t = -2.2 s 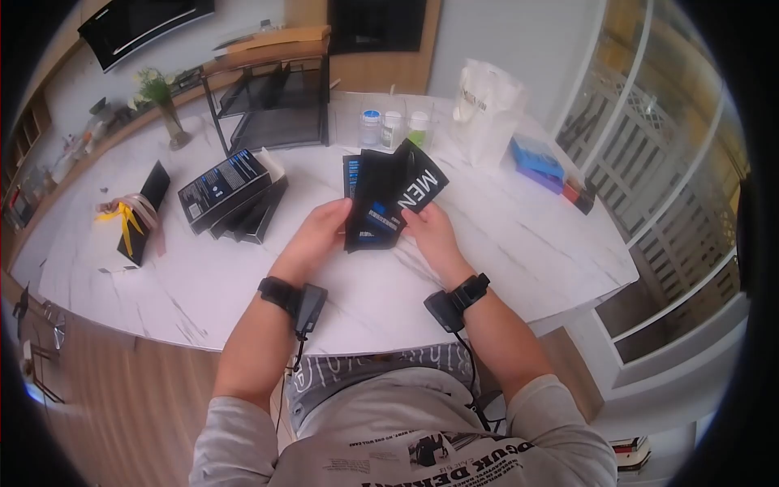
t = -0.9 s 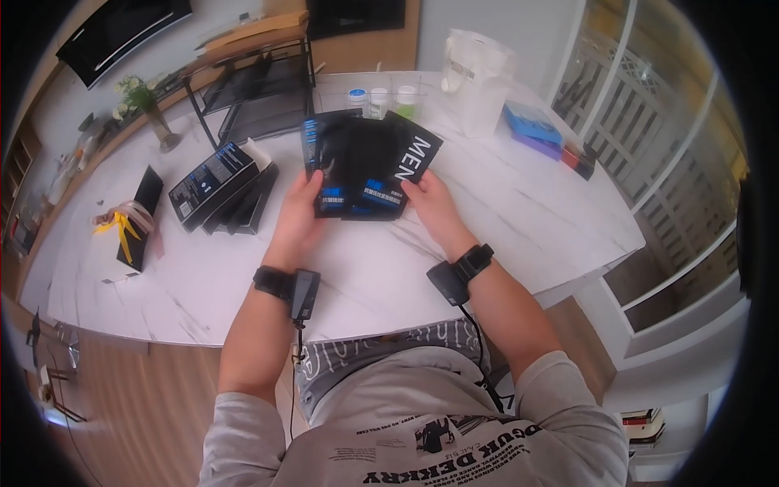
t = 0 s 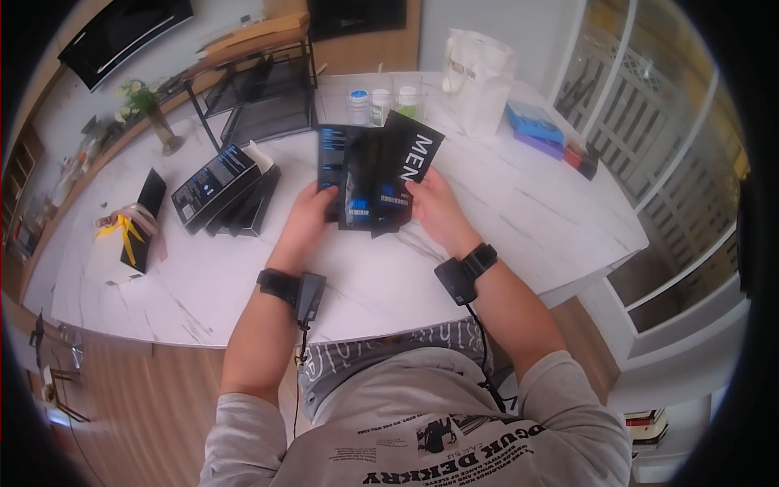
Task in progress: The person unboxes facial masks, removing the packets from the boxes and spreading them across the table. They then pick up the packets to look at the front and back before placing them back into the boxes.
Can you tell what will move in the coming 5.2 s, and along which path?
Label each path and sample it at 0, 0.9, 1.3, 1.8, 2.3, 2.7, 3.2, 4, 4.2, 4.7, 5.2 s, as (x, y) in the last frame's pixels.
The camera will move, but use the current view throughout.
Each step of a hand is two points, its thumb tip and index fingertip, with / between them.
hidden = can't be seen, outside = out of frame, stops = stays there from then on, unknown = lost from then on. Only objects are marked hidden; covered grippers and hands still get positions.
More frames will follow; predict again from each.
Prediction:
bunch of black facial mask packets: (375, 174) (378, 164) (383, 163) (373, 161) (366, 159) (365, 156) (365, 155) (369, 152) (372, 152) stops
left hand: (334, 188)/(345, 182) (335, 187)/(343, 177) (360, 204)/(370, 185) (352, 199)/(359, 193) (346, 194)/(353, 187) (344, 193)/(351, 184) (340, 189)/(345, 184) (343, 192)/(348, 185) (342, 191)/(347, 184) (350, 200)/(352, 191) (351, 198)/(352, 188)

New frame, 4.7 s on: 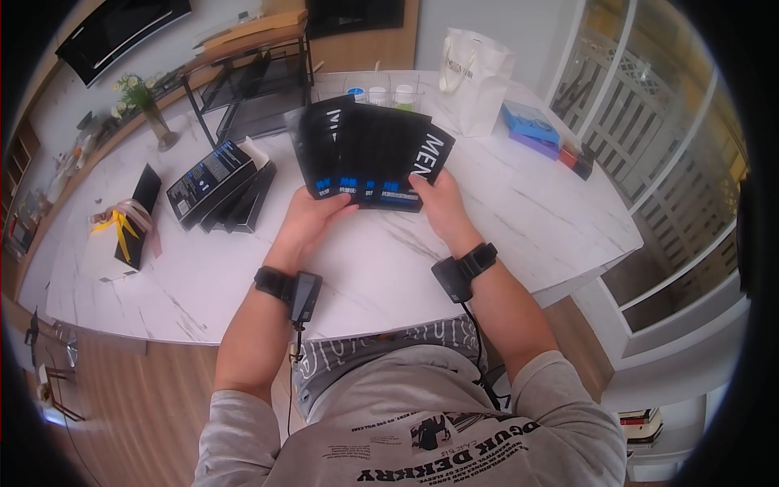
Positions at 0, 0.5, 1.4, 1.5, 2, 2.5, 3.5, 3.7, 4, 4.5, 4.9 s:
left hand: (346, 196)/(348, 187) (347, 194)/(348, 185) (348, 197)/(351, 189) (349, 197)/(351, 188) (342, 193)/(346, 183) (337, 188)/(343, 176) (333, 186)/(338, 173) (333, 185)/(338, 172) (334, 186)/(339, 173) (334, 186)/(340, 174) (350, 206)/(357, 195)

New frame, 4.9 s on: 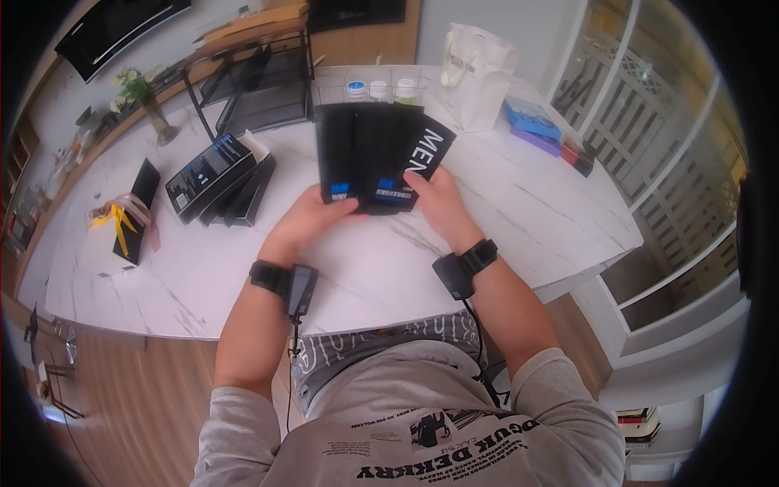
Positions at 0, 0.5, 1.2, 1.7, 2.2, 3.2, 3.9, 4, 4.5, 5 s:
left hand: (351, 200)/(358, 189) (358, 200)/(363, 187) (354, 183)/(337, 147) (354, 189)/(370, 190) (337, 174)/(357, 181) (347, 186)/(357, 181) (346, 183)/(356, 180) (349, 187)/(358, 182) (348, 184)/(354, 175) (352, 192)/(355, 180)
right hand: (408, 172)/(403, 159) (395, 180)/(394, 164) (390, 176)/(379, 164) (390, 182)/(387, 165) (399, 176)/(395, 168) (398, 178)/(393, 170) (409, 168)/(406, 152) (409, 168)/(406, 150) (401, 176)/(395, 164) (404, 176)/(398, 164)

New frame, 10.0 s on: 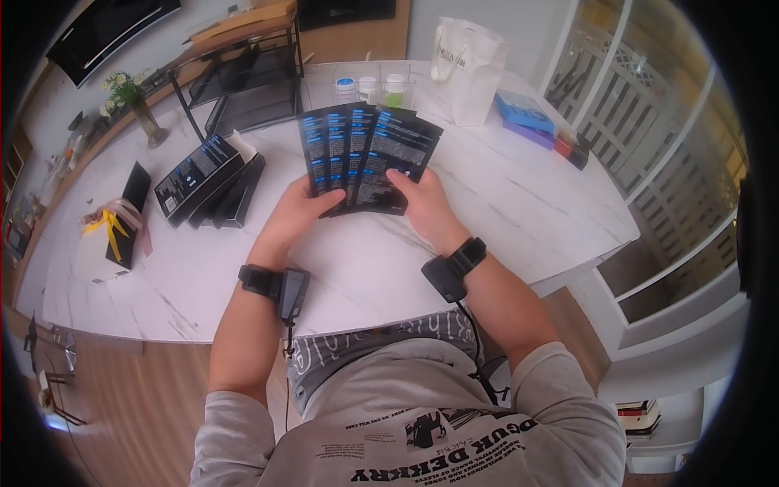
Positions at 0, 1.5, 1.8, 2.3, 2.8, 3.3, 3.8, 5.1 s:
bunch of black facial mask packets: (366, 159) (372, 157) (384, 161) (374, 176) (373, 180) (374, 166) (389, 150) (404, 147)
black facial mask box: (201, 178) (201, 178) (201, 178) (201, 178) (201, 178) (207, 169) (237, 131) (353, 182)
left hand: (340, 193)/(344, 181) (344, 202)/(349, 168) (360, 207)/(355, 164) (346, 209)/(351, 190) (343, 201)/(346, 184) (230, 172)/(213, 137) (227, 181)/(218, 103) (336, 224)/(334, 154)
right hand: (392, 172)/(386, 160) (360, 190)/(363, 167) (377, 179)/(367, 176) (377, 185)/(374, 177) (375, 192)/(373, 186) (383, 175)/(378, 178) (404, 157)/(391, 151) (390, 170)/(387, 173)

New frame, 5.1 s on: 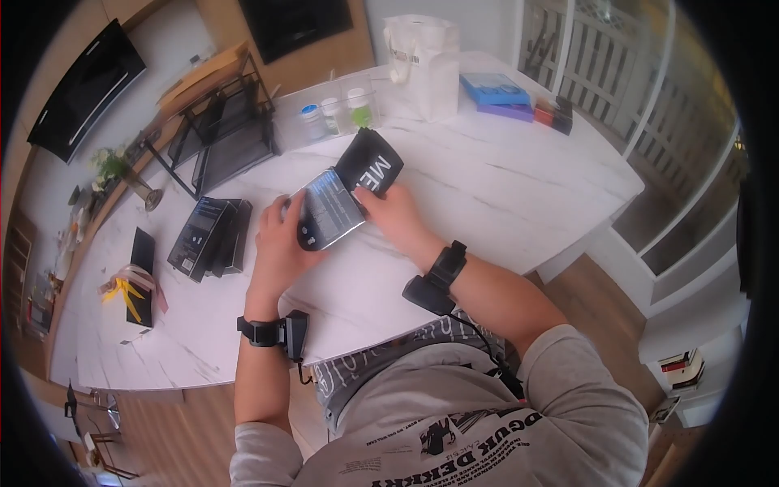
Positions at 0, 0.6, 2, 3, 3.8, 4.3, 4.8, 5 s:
right hand: (358, 192)/(359, 194) (354, 201)/(346, 187) (351, 212)/(344, 201) (352, 214)/(348, 209) (353, 212)/(349, 205) (351, 197)/(340, 185) stops

